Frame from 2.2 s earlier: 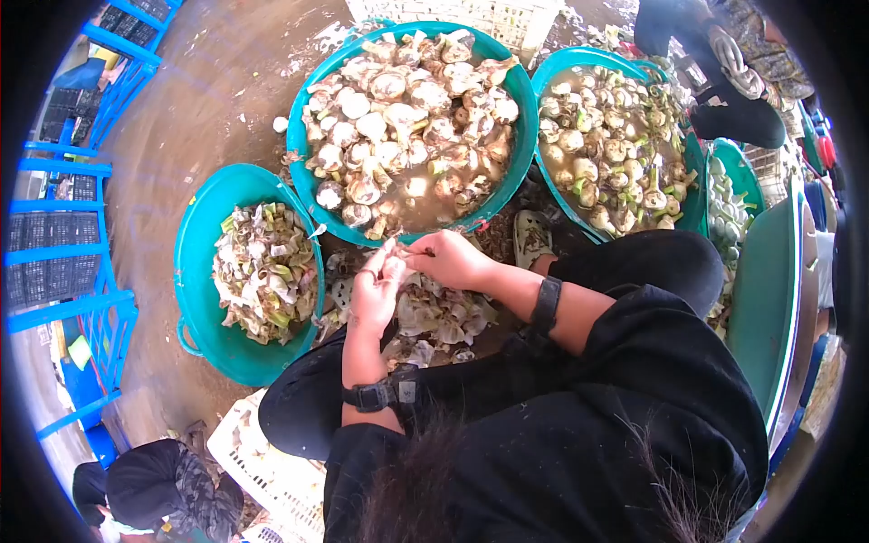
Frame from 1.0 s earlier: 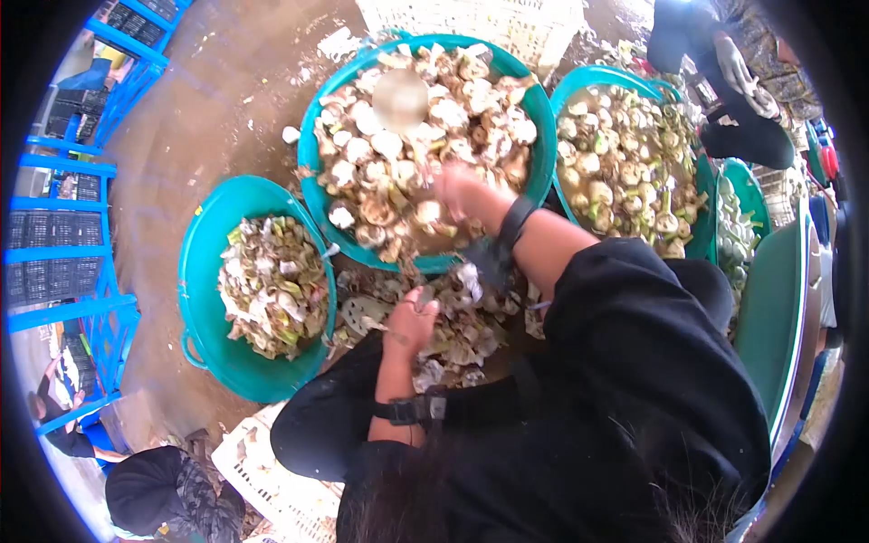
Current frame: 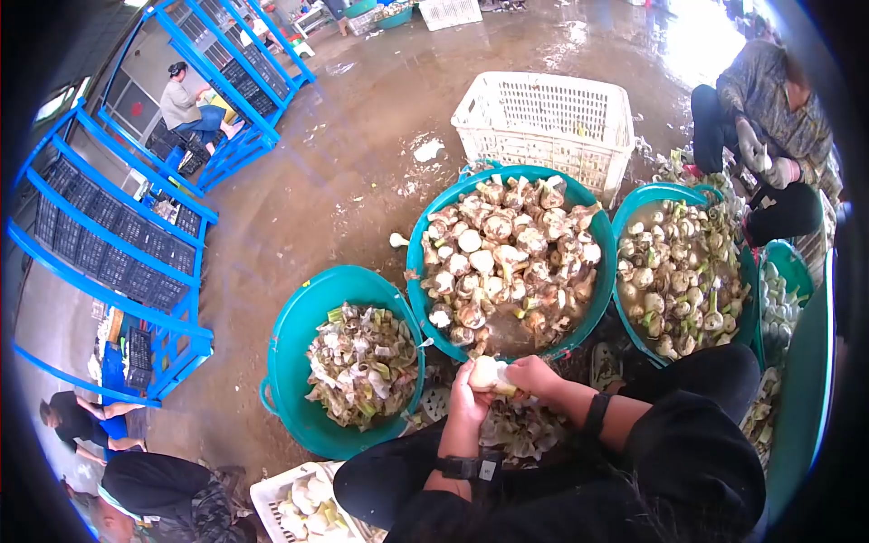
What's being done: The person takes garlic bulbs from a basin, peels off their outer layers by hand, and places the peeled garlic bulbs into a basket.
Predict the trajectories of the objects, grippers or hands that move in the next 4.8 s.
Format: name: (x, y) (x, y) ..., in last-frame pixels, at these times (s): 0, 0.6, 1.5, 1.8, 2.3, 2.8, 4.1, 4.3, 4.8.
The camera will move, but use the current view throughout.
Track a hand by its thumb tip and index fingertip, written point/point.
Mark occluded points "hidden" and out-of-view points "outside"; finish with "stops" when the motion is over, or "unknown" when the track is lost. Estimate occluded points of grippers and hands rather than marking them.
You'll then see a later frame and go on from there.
garlic bulb: (486, 373) (506, 365) (418, 402) (405, 423) hidden hidden hidden hidden hidden
garlic bulb: hidden hidden hidden hidden (495, 339) (494, 378) (471, 361) (480, 358) (484, 356)
left hand: (469, 358)/(483, 356) (493, 376)/(489, 356) (393, 388)/(404, 381) (376, 406)/(377, 403) (371, 414)/(365, 410) (486, 359)/(492, 365) (456, 365)/(454, 365) (480, 371)/(467, 367) (486, 368)/(475, 370)
right hand: (504, 373)/(509, 379) (516, 352)/(505, 356) (553, 347)/(541, 356) (435, 428)/(430, 404) (510, 343)/(509, 339) (505, 385)/(514, 388) (524, 378)/(525, 366) (501, 361)/(503, 353) (507, 361)/(506, 361)

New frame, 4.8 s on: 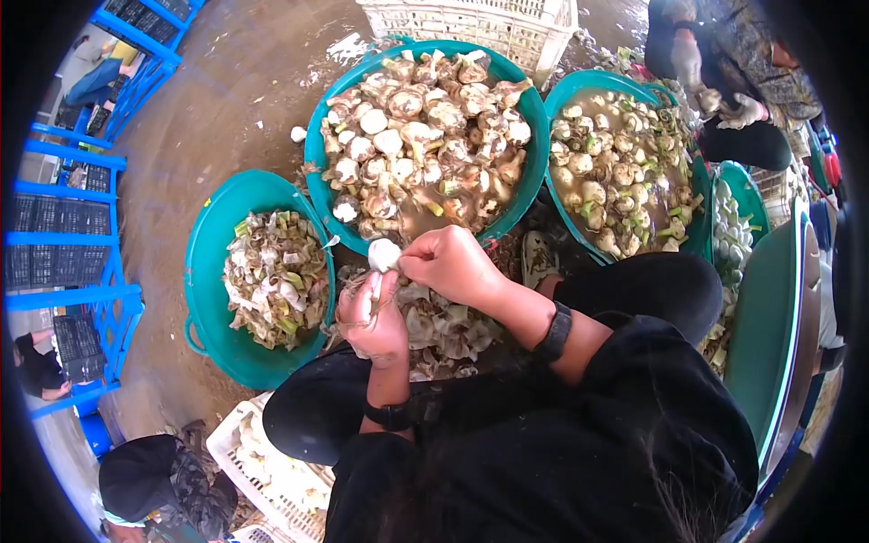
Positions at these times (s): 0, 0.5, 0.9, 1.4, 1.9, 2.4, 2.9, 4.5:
garlic bulb: (384, 255) (379, 264) (380, 273) (368, 286) (440, 250) hidden hidden hidden
garlic bulb: hidden hidden hidden hidden hidden hidden (393, 274) (363, 275)
left hand: (390, 270)/(376, 273) (360, 267)/(365, 276) (355, 266)/(368, 271) (358, 276)/(366, 271) (386, 252)/(389, 252) (392, 255)/(395, 258) (397, 276)/(381, 258) (343, 277)/(359, 256)
right hand: (413, 260)/(413, 260) (400, 263)/(408, 262) (417, 225)/(424, 259) (443, 296)/(460, 280) (445, 204)/(423, 212) (436, 236)/(435, 225) (424, 292)/(433, 283) (480, 270)/(456, 253)

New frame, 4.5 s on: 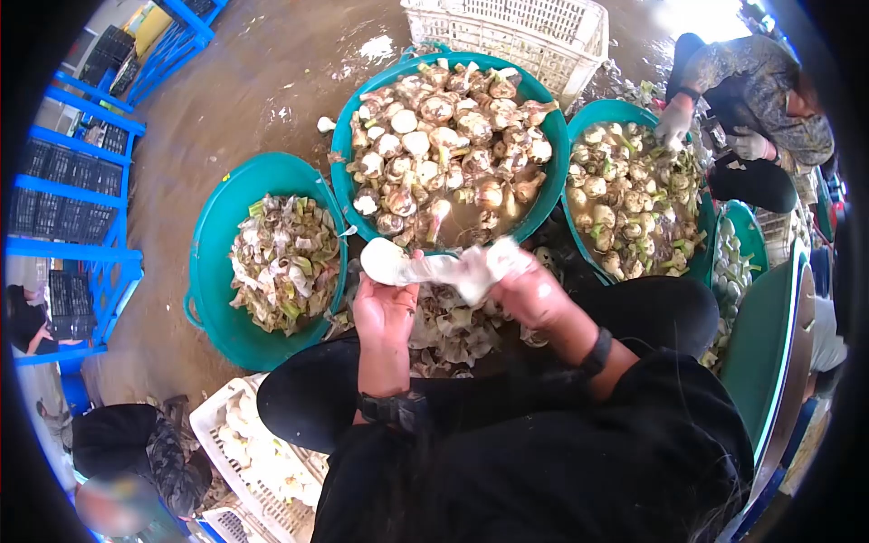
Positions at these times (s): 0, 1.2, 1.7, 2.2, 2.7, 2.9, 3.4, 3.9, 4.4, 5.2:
garlic bulb: hidden (460, 222) (419, 258) (424, 262) (446, 245) (394, 240) (412, 258) (463, 197) hidden hidden
garlic bulb: hidden hidden hidden hidden hidden hidden hidden hidden (447, 246) (448, 267)
left hand: (364, 262)/(383, 243) (294, 312)/(280, 301) (414, 233)/(416, 234) (399, 239)/(416, 231) (439, 267)/(437, 244) (380, 247)/(386, 237) (382, 253)/(387, 255) (390, 247)/(399, 253) (415, 231)/(438, 248) (460, 262)/(449, 250)
right hand: (503, 266)/(480, 249) (458, 242)/(452, 218) (440, 269)/(444, 271) (436, 262)/(440, 280) (463, 222)/(446, 229) (474, 281)/(457, 279) (470, 291)/(467, 289) (482, 172)/(454, 185) (457, 227)/(460, 233) (459, 256)/(466, 263)

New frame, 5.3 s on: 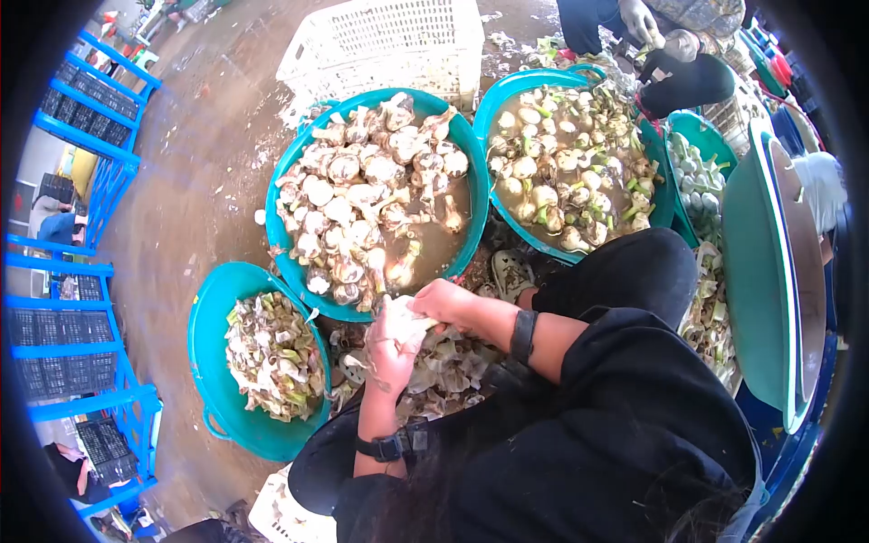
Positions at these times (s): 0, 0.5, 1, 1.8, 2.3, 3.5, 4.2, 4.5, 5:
garlic bulb: (403, 320) (352, 321) hidden hidden hidden hidden hidden hidden hidden
garlic bulb: hidden hidden hidden (377, 330) (395, 327) hidden hidden hidden hidden
garlic bulb: hidden hidden hidden hidden hidden hidden (377, 299) (368, 318) (382, 326)
left hand: (412, 326)/(394, 301) (337, 327)/(346, 318) (367, 320)/(361, 315) (367, 312)/(372, 314) (393, 329)/(385, 305) (267, 488)/(252, 489) (356, 286)/(372, 291) (344, 299)/(364, 299) (372, 311)/(375, 302)
right hand: (408, 304)/(417, 314) (421, 328)/(422, 312) (432, 220)/(432, 203) (397, 327)/(404, 328) (396, 305)/(400, 318) (428, 249)/(417, 245) (388, 300)/(369, 281) (389, 320)/(397, 316) (386, 308)/(390, 314)

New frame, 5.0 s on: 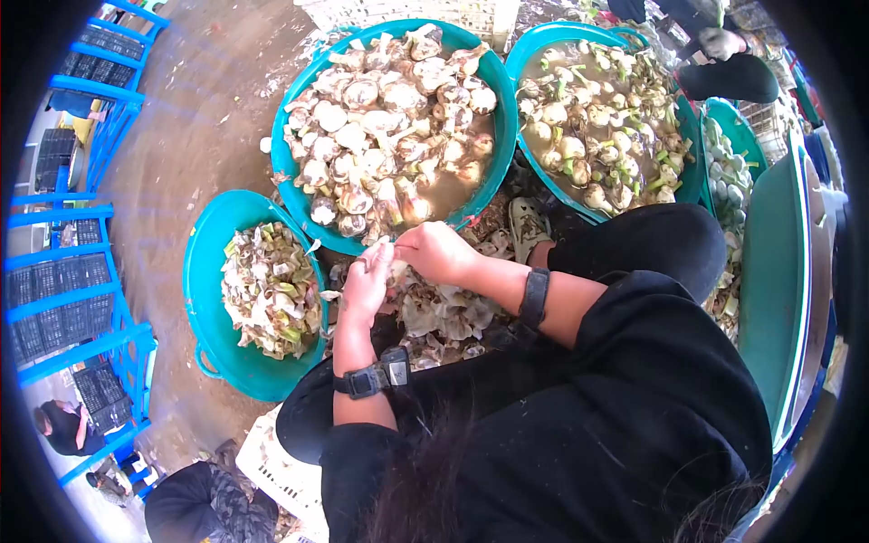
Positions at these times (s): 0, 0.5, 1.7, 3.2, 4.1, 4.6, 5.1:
garlic bulb: (390, 262) (356, 273) (395, 236) (391, 126) hidden hidden hidden
garlic bulb: hidden hidden hidden hidden (388, 261) (401, 247) (389, 245)
left hand: (380, 245)/(384, 235) (362, 255)/(363, 252) (383, 217)/(395, 218) (341, 249)/(353, 248) (380, 231)/(391, 237) (417, 256)/(398, 220) (372, 248)/(381, 236)
right hand: (396, 243)/(400, 249) (445, 265)/(442, 258) (408, 222)/(407, 221) (415, 120)/(397, 136) (407, 259)/(422, 256) (410, 232)/(413, 237) (435, 238)/(413, 246)

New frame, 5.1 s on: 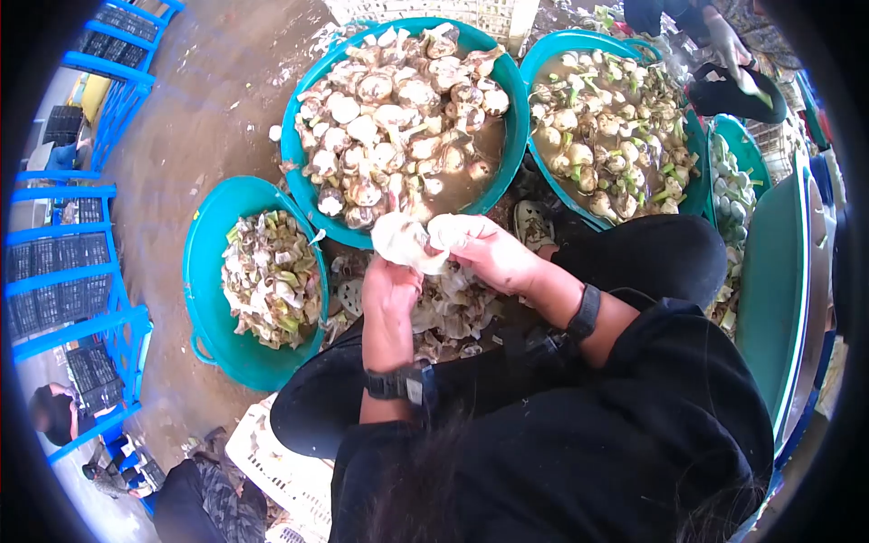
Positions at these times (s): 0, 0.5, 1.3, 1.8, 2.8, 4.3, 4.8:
garlic bulb: (398, 238) (252, 387) hidden hidden hidden hidden hidden
garlic bulb: hidden hidden (389, 253) (397, 259) (428, 234) hidden hidden
garlic bulb: hidden hidden hidden hidden hidden (423, 165) (396, 259)
left hand: (379, 240)/(388, 229) (247, 380)/(237, 370) (380, 228)/(385, 224) (398, 245)/(399, 232) (417, 242)/(451, 248) (259, 404)/(236, 392) (392, 237)/(387, 226)
right hand: (447, 232)/(424, 238) (460, 176)/(475, 173) (415, 267)/(429, 267) (407, 245)/(421, 251) (442, 192)/(423, 187) (410, 182)/(415, 171) (432, 259)/(439, 256)

